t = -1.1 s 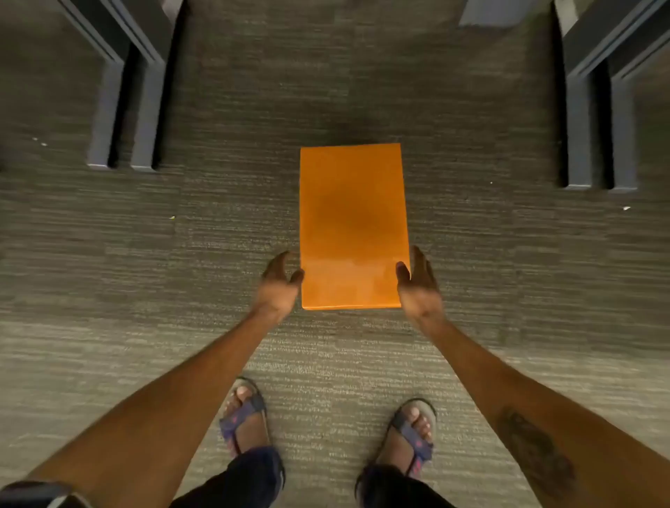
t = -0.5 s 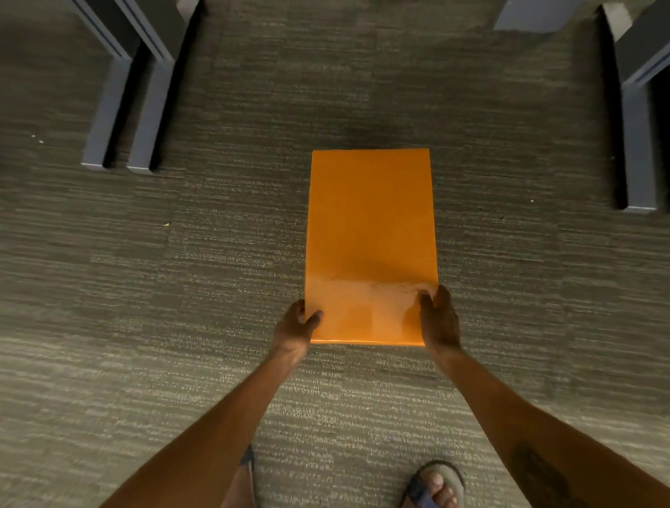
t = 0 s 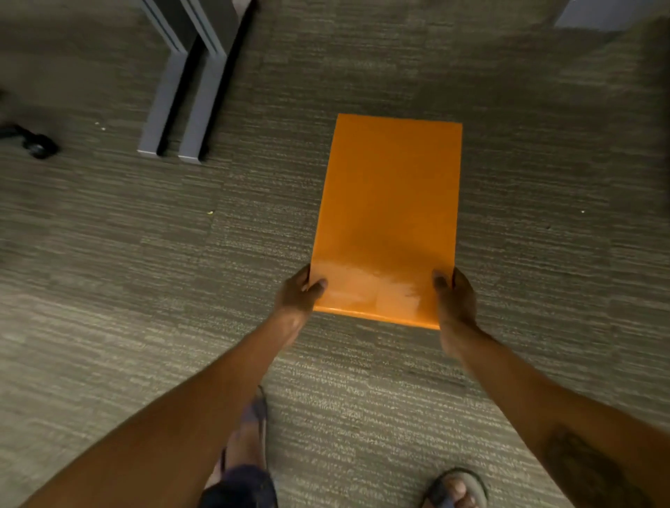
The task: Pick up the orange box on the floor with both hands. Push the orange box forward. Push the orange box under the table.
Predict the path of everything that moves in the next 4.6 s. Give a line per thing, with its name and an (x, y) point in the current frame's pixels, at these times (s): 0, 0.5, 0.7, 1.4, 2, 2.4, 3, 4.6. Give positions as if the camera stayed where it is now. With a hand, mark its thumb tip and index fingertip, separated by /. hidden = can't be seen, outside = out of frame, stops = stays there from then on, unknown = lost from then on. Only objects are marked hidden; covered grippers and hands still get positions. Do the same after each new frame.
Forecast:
orange box: (389, 218) (335, 160) (319, 150) (305, 131) (302, 132) (303, 132) (282, 113) (225, 86)
left hand: (325, 280)/(321, 265) (277, 214)/(280, 203) (264, 197)/(269, 189) (252, 178)/(256, 175) (249, 174)/(241, 161) (252, 173)/(238, 165) (233, 156)/(240, 166) (205, 122)/(197, 105)
right hand: (438, 270)/(438, 265) (380, 205)/(382, 204) (367, 193)/(363, 196) (347, 174)/(360, 171) (344, 187)/(369, 181) (345, 182)/(349, 194) (331, 161)/(329, 167) (266, 124)/(284, 115)

